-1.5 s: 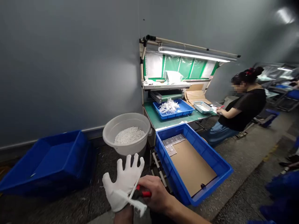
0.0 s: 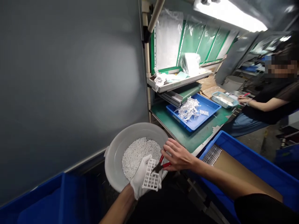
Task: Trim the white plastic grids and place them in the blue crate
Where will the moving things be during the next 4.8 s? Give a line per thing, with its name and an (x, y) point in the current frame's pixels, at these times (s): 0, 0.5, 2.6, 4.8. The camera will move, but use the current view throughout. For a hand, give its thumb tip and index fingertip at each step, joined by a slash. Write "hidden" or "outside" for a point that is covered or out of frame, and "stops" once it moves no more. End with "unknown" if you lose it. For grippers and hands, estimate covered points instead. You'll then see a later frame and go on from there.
red-handled cutters: (160, 165) (150, 154) (157, 166) hidden
white plastic grid: (152, 175) (145, 166) (138, 171) (219, 163)
left hand: (154, 154)/(159, 167) (147, 148)/(151, 158) (132, 162)/(139, 163) (207, 106)/(205, 104)
right hand: (164, 170)/(161, 152) (150, 158)/(149, 145) (158, 165)/(163, 176) unknown

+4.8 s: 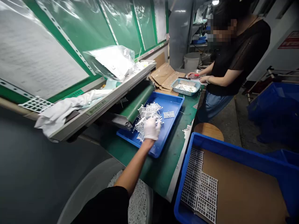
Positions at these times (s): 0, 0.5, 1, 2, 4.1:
white plastic grid: hidden hidden (158, 147) outside outside
left hand: (161, 122)/(159, 119) (133, 104)/(130, 105) (156, 149)/(161, 147) outside outside

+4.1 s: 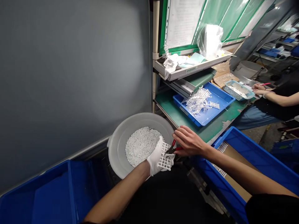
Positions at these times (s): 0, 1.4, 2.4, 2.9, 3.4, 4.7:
red-handled cutters: (172, 149) (170, 158) (240, 153) (234, 151) (233, 150) (232, 143)
white plastic grid: (166, 156) (141, 165) (235, 151) (232, 152) stops
left hand: (164, 136)/(170, 149) (138, 157)/(142, 157) (192, 144)/(184, 145) (193, 142)/(185, 143) (193, 139)/(185, 141) (216, 107)/(213, 110)
right hand: (174, 154)/(172, 137) (169, 160)/(172, 166) (237, 153)/(238, 154) (234, 153)/(235, 153) (233, 152)/(233, 151) (232, 145)/(235, 140)

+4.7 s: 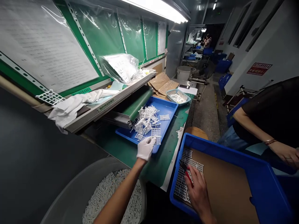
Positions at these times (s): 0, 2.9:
red-handled cutters: (187, 172) outside
white plastic grid: (156, 136) outside
left hand: (155, 138)/(156, 140) outside
right hand: (187, 177)/(188, 165) outside

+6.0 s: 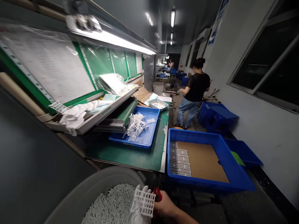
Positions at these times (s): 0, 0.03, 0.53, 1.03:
red-handled cutters: (157, 195) (162, 188) (193, 141) (185, 143)
white plastic grid: (144, 202) (148, 196) (186, 141) (181, 145)
left hand: (146, 192)/(146, 187) (150, 188)/(147, 182) (167, 147)/(164, 146) unknown
right hand: (147, 206)/(148, 198) (152, 198)/(153, 193) (189, 141)/(189, 145) (184, 142)/(186, 145)

